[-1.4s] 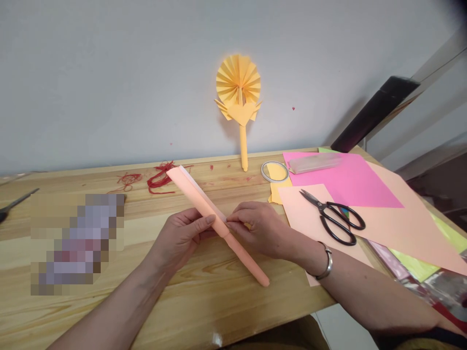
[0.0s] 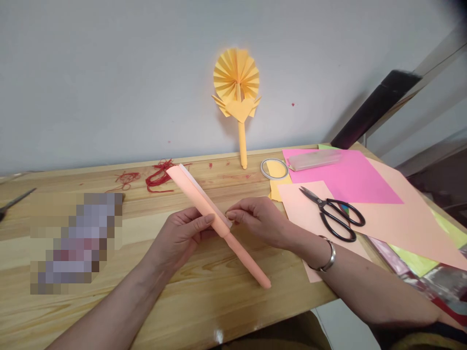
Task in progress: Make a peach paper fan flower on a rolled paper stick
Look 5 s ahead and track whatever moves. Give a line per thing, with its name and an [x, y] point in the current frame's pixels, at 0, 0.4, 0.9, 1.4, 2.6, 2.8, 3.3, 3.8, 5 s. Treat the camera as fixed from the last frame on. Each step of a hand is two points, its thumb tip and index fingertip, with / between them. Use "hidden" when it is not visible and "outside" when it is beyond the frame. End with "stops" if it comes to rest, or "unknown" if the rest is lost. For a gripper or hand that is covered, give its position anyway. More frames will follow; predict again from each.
peach rolled paper stick with taped paper sleeve: [220, 225] [218, 222] [224, 218] [225, 216] [231, 226] [229, 223] [228, 222] [229, 225] [231, 227]
left hand: [216, 216]/[223, 214] [214, 215]/[221, 214] [225, 212]/[229, 212] [227, 207]/[228, 207] [226, 209]/[230, 210] [224, 208]/[227, 209] [225, 208]/[229, 208] [227, 208]/[231, 210] [232, 214]/[236, 209]
right hand: [232, 214]/[227, 221] [222, 230]/[226, 234] [221, 219]/[228, 225] [222, 215]/[228, 220] [232, 211]/[240, 210] [235, 211]/[240, 215] [243, 210]/[245, 219] [241, 215]/[240, 223] [240, 219]/[250, 229]

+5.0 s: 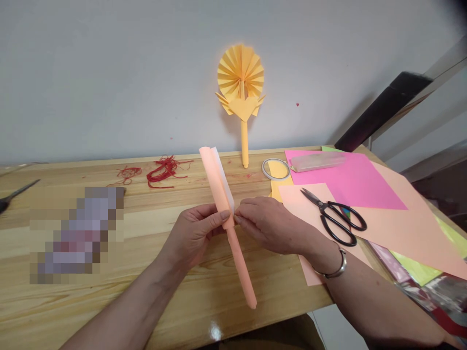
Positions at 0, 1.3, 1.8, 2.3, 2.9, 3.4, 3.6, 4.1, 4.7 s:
peach rolled paper stick with taped paper sleeve: [229, 226] [230, 230] [230, 227] [231, 228] [232, 230] [232, 231] [232, 232] [233, 234] [232, 236]

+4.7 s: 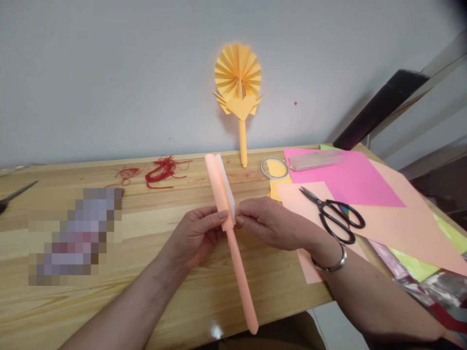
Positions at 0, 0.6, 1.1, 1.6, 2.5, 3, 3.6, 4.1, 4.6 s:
left hand: [230, 212]/[235, 214] [228, 211]/[233, 215] [229, 211]/[235, 214] [229, 212]/[235, 214] [225, 210]/[226, 215] [218, 205]/[221, 206] [220, 208]/[219, 210] stops
right hand: [240, 219]/[246, 231] [239, 219]/[241, 229] [241, 220]/[255, 229] [243, 221]/[256, 230] [240, 213]/[244, 220] [239, 211]/[229, 212] [240, 217]/[233, 222] [238, 218]/[236, 224] [238, 208]/[235, 211]

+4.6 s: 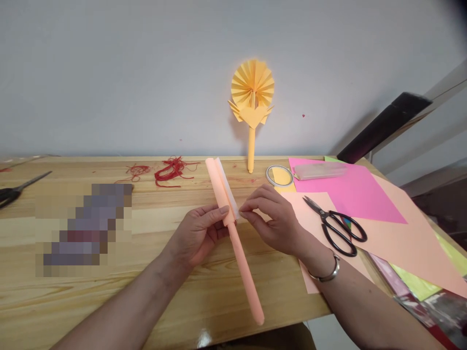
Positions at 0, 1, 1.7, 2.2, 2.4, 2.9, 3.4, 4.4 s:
left hand: [229, 207]/[230, 213] [236, 215]/[239, 219] [239, 217]/[244, 215] [241, 217]/[245, 215] stops
right hand: [246, 211]/[244, 214] [244, 218]/[247, 227] [246, 220]/[255, 232] [249, 223]/[258, 234] [249, 225]/[259, 234] [252, 226]/[260, 236] [250, 226]/[256, 236] [251, 223]/[262, 234]

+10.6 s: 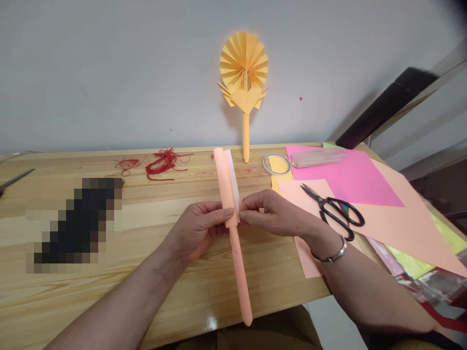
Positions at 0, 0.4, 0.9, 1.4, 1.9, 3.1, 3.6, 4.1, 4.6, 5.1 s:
left hand: [235, 211]/[241, 209] [235, 212]/[241, 209] [235, 212]/[241, 210] [235, 210]/[241, 211] [232, 210]/[241, 210] [227, 204]/[228, 209] [231, 204]/[233, 208] [233, 205]/[234, 210] stops
right hand: [246, 216]/[257, 225] [247, 216]/[255, 225] [244, 217]/[253, 227] [246, 216]/[250, 225] [244, 214]/[247, 227] [235, 223]/[251, 227] [240, 208]/[242, 212] [238, 215]/[244, 221] stops

